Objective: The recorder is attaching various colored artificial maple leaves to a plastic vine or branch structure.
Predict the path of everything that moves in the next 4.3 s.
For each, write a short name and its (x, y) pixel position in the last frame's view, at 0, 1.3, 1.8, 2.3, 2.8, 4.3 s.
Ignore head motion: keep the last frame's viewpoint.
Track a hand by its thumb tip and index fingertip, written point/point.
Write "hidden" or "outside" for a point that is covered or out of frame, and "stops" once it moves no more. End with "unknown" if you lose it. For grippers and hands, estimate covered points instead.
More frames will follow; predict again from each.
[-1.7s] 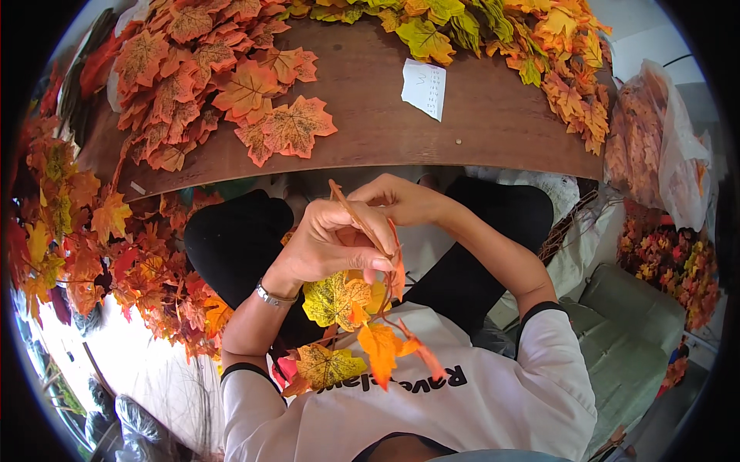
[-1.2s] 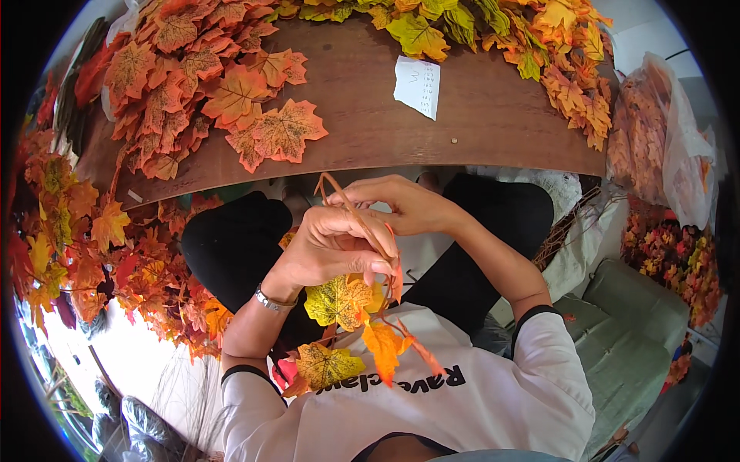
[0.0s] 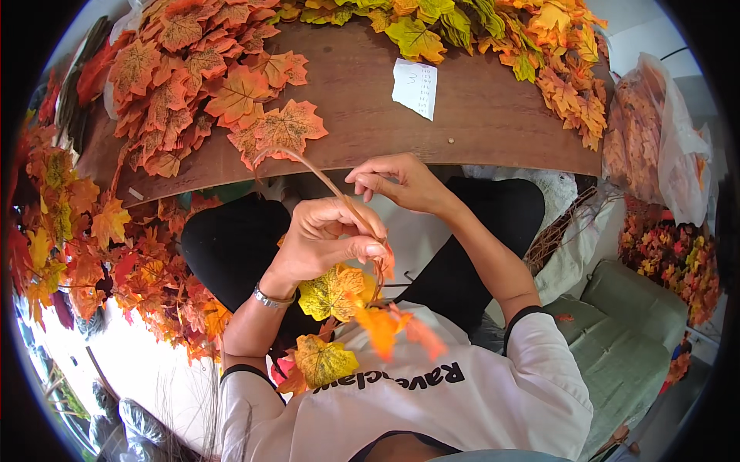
brown plastic vine with maple leaves: (377, 260) (359, 262) (354, 247) (348, 226) (352, 233) (353, 235)
left hand: (377, 249)/(375, 238) (373, 247)/(369, 238) (371, 237)/(370, 231) (363, 243)/(365, 230) (362, 236)/(361, 228) (359, 208)/(352, 196)
right hand: (362, 181)/(354, 183) (442, 24)/(439, 19) outside outside outside (380, 167)/(363, 179)

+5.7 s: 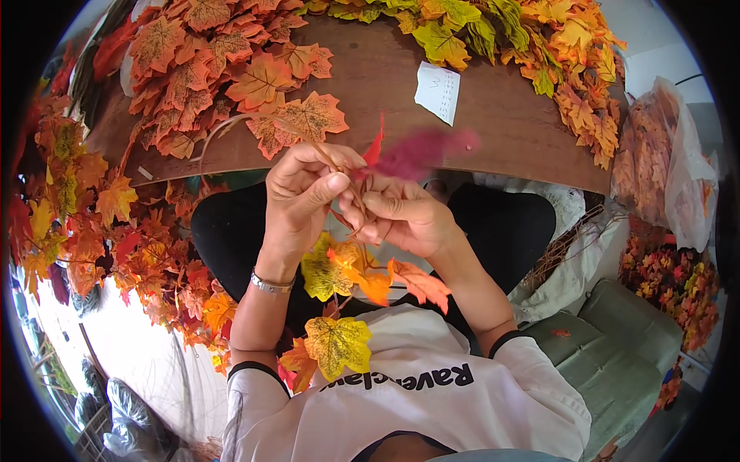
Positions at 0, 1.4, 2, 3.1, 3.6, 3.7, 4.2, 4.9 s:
brown plastic vine with maple leaves: (361, 219) (375, 229) (363, 231) (368, 222) (369, 219) (368, 221) (351, 238) (337, 270)
purple and red leaf sprig: (407, 152) (418, 181) (409, 176) (353, 223) (351, 228) (354, 233) (378, 227) (416, 218)
orange maple leaf sprig: hidden hidden hidden (365, 112) (398, 149) (402, 156) (373, 174) (330, 270)
left hand: (341, 181)/(333, 164) (368, 206)/(365, 194) (364, 196)/(354, 192) (368, 190)/(364, 179) (369, 188)/(365, 174) (369, 190)/(366, 176) (340, 176)/(338, 152) (341, 247)/(326, 248)
right hand: (377, 192)/(359, 204) (590, 92)/(591, 94) (622, 95)/(619, 92) (399, 163)/(385, 168) (393, 183)/(383, 179) (392, 188)/(383, 184) (375, 198)/(373, 186) (441, 238)/(446, 223)

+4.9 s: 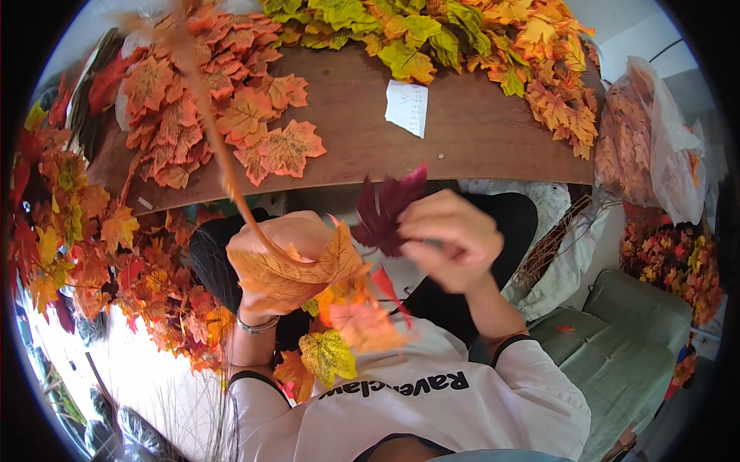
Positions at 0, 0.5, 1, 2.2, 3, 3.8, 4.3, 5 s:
brown plastic vine with maple leaves: (318, 277) (307, 267) (287, 264) (253, 254) (268, 254) (306, 240) (328, 231) (341, 233)
purple and red leaf sprig: (385, 225) (373, 304) (350, 293) (297, 262) (307, 268) (351, 230) (360, 229) (361, 231)
orange maple leaf sprig: (312, 277) (302, 267) (279, 264) (251, 263) (259, 259) (296, 232) (335, 257) (341, 259)
yellow-green maple leaf sprig: hidden hidden hidden hidden outside outside (324, 123) (358, 141)
left hand: (320, 256)/(308, 258) (307, 262)/(312, 258) (288, 255)/(291, 256) (243, 277)/(271, 253) (263, 246)/(275, 256) (293, 229)/(303, 194) (342, 232)/(341, 213) (342, 225)/(342, 208)
right hand: (411, 241)/(412, 227) (461, 64)/(460, 62) (431, 42)/(439, 44) outside outside (421, 18)/(408, 15) (356, 171)/(341, 175) (355, 184)/(339, 186)

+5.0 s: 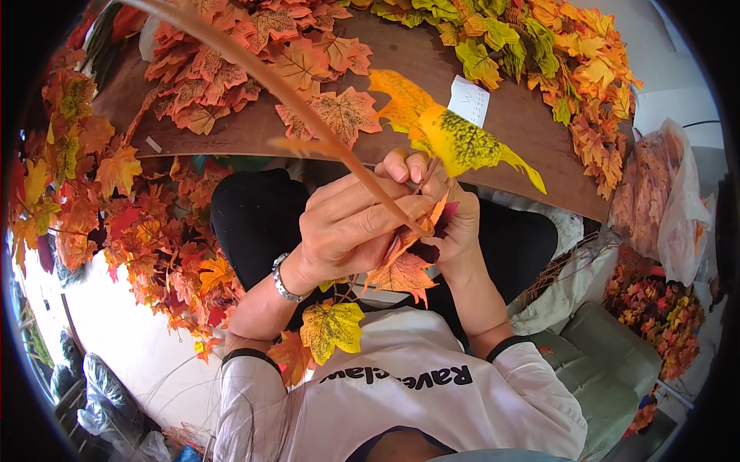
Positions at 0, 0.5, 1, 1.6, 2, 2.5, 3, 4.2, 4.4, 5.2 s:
brown plastic vine with maple leaves: (410, 229) (405, 214) (389, 207) (386, 208) (391, 207) (398, 210) (386, 205) (360, 252) (337, 240) (344, 231)
purple and red leaf sprig: (434, 231) (426, 241) (425, 230) (413, 247) (414, 268) (435, 285) (417, 289) (375, 309) (364, 298) (367, 295)
orange maple leaf sprig: (405, 256) (388, 246) (375, 214) (380, 231) (390, 259) (410, 258) (391, 263) (331, 302) (320, 293) (324, 288)
yellow-green maple leaf sprig: (453, 136) (438, 141) (434, 126) (411, 141) (419, 177) (421, 178) (418, 190) (385, 231) (359, 221) (366, 215)
coral speckled maple leaf bunch: (324, 92) (324, 92) (324, 92) (324, 92) (324, 92) (324, 92) (324, 92) (323, 91) (330, 90) (350, 75)
left hand: (408, 219)/(422, 203) (401, 238)/(403, 205) (394, 208)/(388, 169) (384, 174)/(380, 156) (374, 165)/(371, 134) (365, 166)/(362, 144) (370, 158)/(380, 145) (356, 257)/(362, 253) (338, 243)/(344, 237) (343, 237)/(349, 226)
right hand: (439, 181)/(419, 177) (433, 186)/(411, 161) (419, 186)/(396, 149) (419, 202)/(390, 182) (416, 222)/(385, 204) (424, 237)/(387, 210) (413, 239)/(389, 219) (343, 84)/(344, 75) (353, 79)/(352, 73) (367, 57)/(362, 53)

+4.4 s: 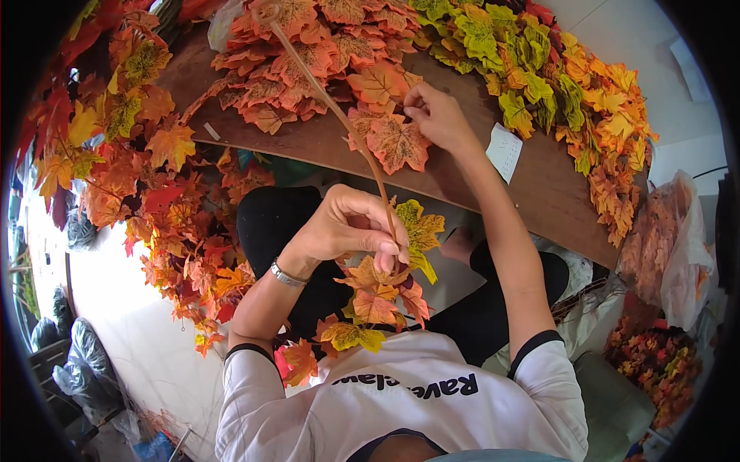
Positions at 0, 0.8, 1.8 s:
brown plastic vine with maple leaves: (395, 245) (402, 238) (405, 232)
coral speckled maple leaf bunch: (387, 118) (406, 107) (416, 108)
right hand: (411, 112)/(411, 107) (426, 94)/(421, 90) (427, 59)/(427, 51)

